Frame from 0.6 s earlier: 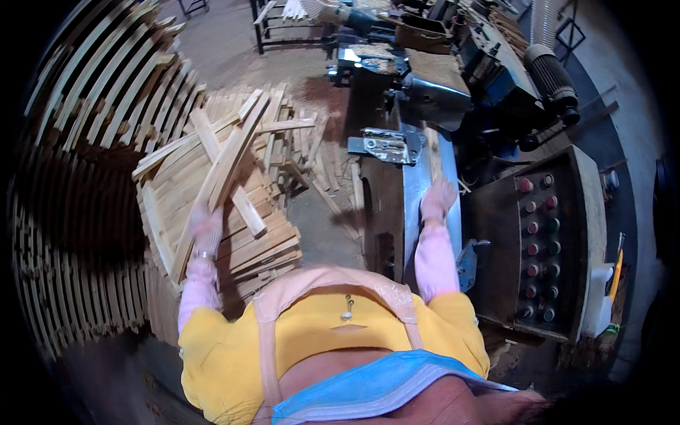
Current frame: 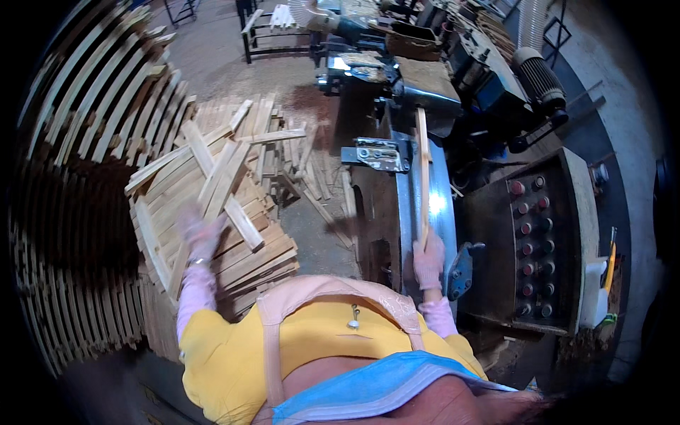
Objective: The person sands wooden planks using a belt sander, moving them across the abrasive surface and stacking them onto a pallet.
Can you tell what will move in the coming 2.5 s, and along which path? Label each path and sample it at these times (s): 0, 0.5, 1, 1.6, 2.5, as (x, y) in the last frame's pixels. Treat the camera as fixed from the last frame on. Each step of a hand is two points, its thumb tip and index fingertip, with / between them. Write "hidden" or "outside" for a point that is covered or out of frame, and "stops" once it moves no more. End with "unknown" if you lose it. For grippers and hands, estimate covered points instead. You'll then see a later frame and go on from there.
light wooden plank: (423, 175) (425, 158) (422, 149) hidden hidden
pair of wooden planks: (221, 183) (210, 189) (306, 118) (443, 154) (423, 180)
left hand: (224, 217)/(191, 203) (199, 241)/(183, 228) (321, 157)/(314, 150) (317, 220)/(306, 203) (225, 198)/(207, 181)
right hand: (415, 245)/(428, 229) (428, 187)/(428, 179) (320, 226)/(342, 194) (427, 221)/(447, 214) (421, 229)/(426, 221)

